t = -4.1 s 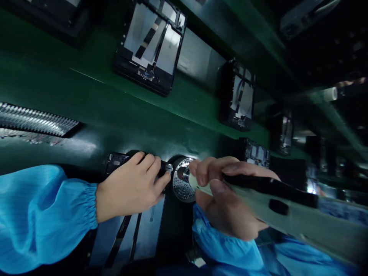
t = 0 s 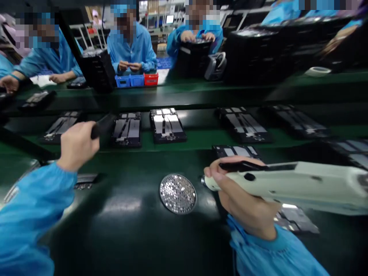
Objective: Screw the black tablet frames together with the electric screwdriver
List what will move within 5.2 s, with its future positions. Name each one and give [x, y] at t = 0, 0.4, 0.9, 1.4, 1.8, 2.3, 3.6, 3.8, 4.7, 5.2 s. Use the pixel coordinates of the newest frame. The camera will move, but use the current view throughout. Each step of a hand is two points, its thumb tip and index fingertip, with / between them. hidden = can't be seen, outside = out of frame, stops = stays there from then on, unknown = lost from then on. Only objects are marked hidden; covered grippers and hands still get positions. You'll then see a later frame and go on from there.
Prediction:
white electric screwdriver: hidden [239, 180] [198, 163] [197, 164] [197, 165] [222, 170] [221, 172] [195, 171] [158, 177] [159, 177]
black tablet frame: [103, 125] [132, 223] [131, 227] [131, 227] [131, 227] [131, 227] [131, 227] [137, 241] [134, 234] [134, 234]
left hand: [96, 136]/[96, 127] [146, 261]/[145, 242] [102, 179]/[99, 180] [102, 181]/[101, 180] [104, 184]/[107, 178] [122, 183]/[123, 178] [149, 199]/[153, 184] [150, 206]/[154, 199] [151, 205]/[156, 203] [151, 206]/[156, 203]

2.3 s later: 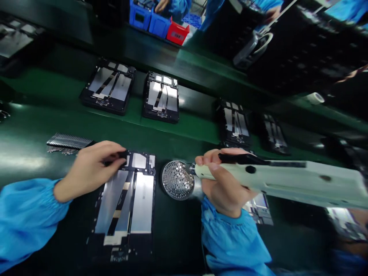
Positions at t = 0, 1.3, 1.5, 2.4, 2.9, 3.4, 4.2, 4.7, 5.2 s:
white electric screwdriver: [282, 179] [285, 182] [259, 175] [190, 166] [192, 166] [196, 165] [223, 163] [223, 164] [220, 164]
black tablet frame: [125, 203] [126, 203] [128, 215] [126, 206] [126, 205] [126, 203] [127, 202] stops
left hand: [124, 158]/[126, 152] [145, 177]/[152, 163] [145, 184]/[151, 178] [150, 185]/[155, 183] [151, 186]/[155, 183] [151, 185]/[153, 184] stops
right hand: [207, 163]/[222, 153] [208, 164]/[224, 156] [194, 162]/[207, 153] [167, 165]/[171, 153] [168, 166]/[171, 153] [174, 165]/[179, 153] [182, 161]/[191, 152] stops

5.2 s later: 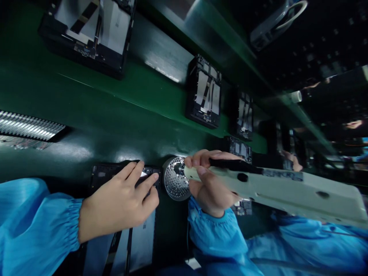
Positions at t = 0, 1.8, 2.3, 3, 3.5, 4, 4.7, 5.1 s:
white electric screwdriver: [273, 188] [227, 215] [266, 200] [311, 182] outside [258, 172] [258, 177] [255, 177]
black tablet frame: [89, 28] [89, 28] [89, 28] outside [115, 212] stops
left hand: [147, 192]/[151, 190] [142, 219]/[137, 210] [117, 212]/[127, 201] outside [135, 257]/[156, 234] [77, 152]/[65, 138] [57, 136]/[49, 134] [59, 146]/[68, 136]
right hand: [196, 166]/[216, 160] [161, 189]/[169, 194] unknown

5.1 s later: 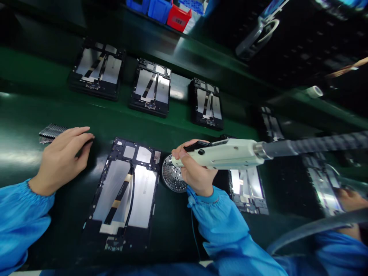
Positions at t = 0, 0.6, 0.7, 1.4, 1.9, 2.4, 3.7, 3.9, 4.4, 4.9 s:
white electric screwdriver: [221, 154] [300, 179] [295, 177] [283, 171] [281, 170] [297, 175] [192, 156] [190, 157] [225, 161] [222, 161]
black tablet frame: [125, 195] [125, 195] [125, 195] [125, 195] [124, 196] [124, 199] [130, 209] stops
left hand: [89, 143]/[94, 138] [139, 148]/[145, 143] [152, 146]/[156, 144] [154, 146]/[160, 149] [159, 155]/[157, 157] [151, 172]/[157, 156] [158, 182]/[155, 165] stops
right hand: [180, 151]/[186, 146] [218, 161]/[237, 152] [219, 160]/[235, 151] [217, 157]/[229, 147] [216, 158]/[227, 148] [215, 158]/[235, 149] [166, 154]/[171, 148] [166, 155]/[170, 147] [185, 158]/[192, 147] [183, 159]/[189, 149]

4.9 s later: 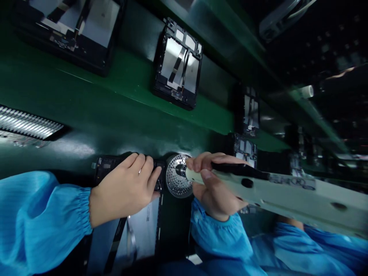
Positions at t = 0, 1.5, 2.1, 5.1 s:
white electric screwdriver: [276, 193] hidden [273, 241] [288, 156]
black tablet frame: [127, 219] [127, 223] [126, 223] outside
black tablet frame: [69, 25] [69, 25] [69, 25] outside
left hand: [159, 189]/[158, 166] [154, 184]/[152, 183] [156, 183]/[155, 175] outside
right hand: [202, 171]/[218, 164] [199, 212]/[232, 206] [198, 198]/[229, 196] [270, 143]/[264, 127]

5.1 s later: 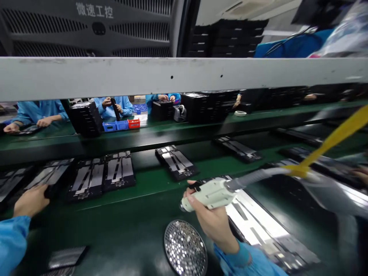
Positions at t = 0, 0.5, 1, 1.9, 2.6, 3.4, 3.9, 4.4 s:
white electric screwdriver: [210, 195] [213, 193] [211, 196] [200, 219] [200, 221] [232, 220] [226, 218] [170, 225]
black tablet frame: [52, 176] [64, 192] [92, 228] outside outside outside outside outside
right hand: [189, 195]/[191, 183] [195, 190]/[190, 188] [193, 193]/[190, 191] [176, 226]/[178, 216] [175, 227]/[176, 220] [191, 224]/[192, 212] [191, 223]/[192, 210] [159, 230]/[156, 219]

